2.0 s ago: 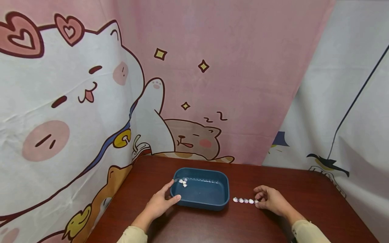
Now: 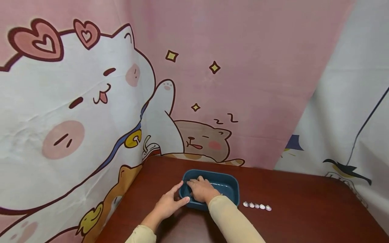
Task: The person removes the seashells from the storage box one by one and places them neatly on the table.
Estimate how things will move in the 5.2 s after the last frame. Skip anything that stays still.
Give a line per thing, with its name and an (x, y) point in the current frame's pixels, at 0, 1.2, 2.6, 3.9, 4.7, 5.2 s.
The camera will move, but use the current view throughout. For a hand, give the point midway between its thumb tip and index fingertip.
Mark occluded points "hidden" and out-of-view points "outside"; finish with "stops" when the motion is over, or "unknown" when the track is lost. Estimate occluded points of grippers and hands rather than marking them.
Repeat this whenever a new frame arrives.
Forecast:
small white seashell: hidden hidden hidden hidden (249, 182) (278, 210)
right hand: (192, 189) (204, 194) (203, 194) (205, 198) (253, 183) (282, 208)

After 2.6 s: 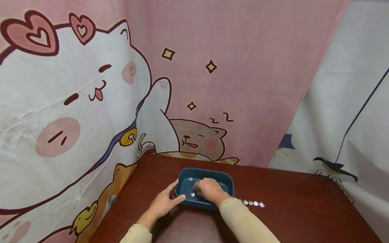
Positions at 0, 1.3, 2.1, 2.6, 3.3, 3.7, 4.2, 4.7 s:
small white seashell: hidden hidden (243, 179) (271, 206) (268, 205) stops
right hand: (198, 192) (200, 196) (247, 181) (274, 205) (270, 203) stops

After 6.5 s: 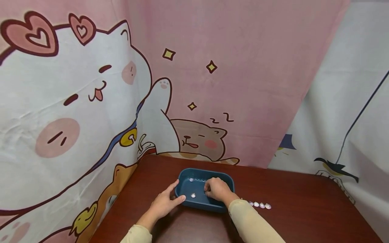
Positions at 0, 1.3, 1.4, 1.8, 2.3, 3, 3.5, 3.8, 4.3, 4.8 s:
right hand: (210, 193) (278, 196) (279, 199) (279, 204) (278, 204) (277, 205) (277, 204) (277, 205) (274, 194) (207, 191)

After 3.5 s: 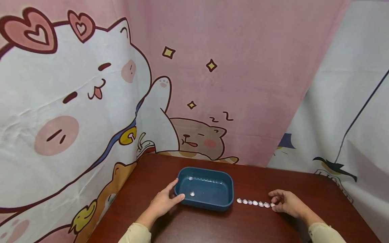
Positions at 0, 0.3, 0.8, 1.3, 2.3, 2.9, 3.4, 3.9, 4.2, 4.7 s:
small pinkish-white seashell: (192, 194) (192, 194) (192, 194) (192, 194) hidden hidden hidden (211, 184) (250, 183) (284, 204)
right hand: (276, 203) (276, 204) (273, 193) (206, 190) (193, 198) (195, 196) (196, 191) (214, 182) (252, 181) (287, 200)

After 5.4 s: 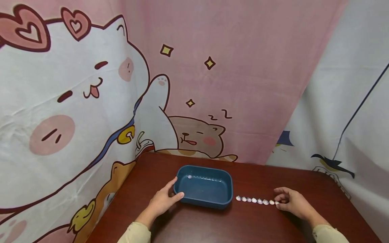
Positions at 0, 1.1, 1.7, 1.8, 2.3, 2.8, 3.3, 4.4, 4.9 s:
right hand: (280, 200) (280, 200) (279, 200) (279, 200) (280, 190) (220, 172) (192, 182) (195, 184) (201, 187)

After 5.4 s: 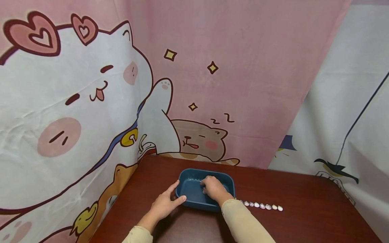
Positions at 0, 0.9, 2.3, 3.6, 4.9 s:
small purple seashell: hidden hidden (231, 183) (286, 208) (286, 208)
right hand: (206, 189) (207, 190) (234, 182) (289, 205) (289, 204)

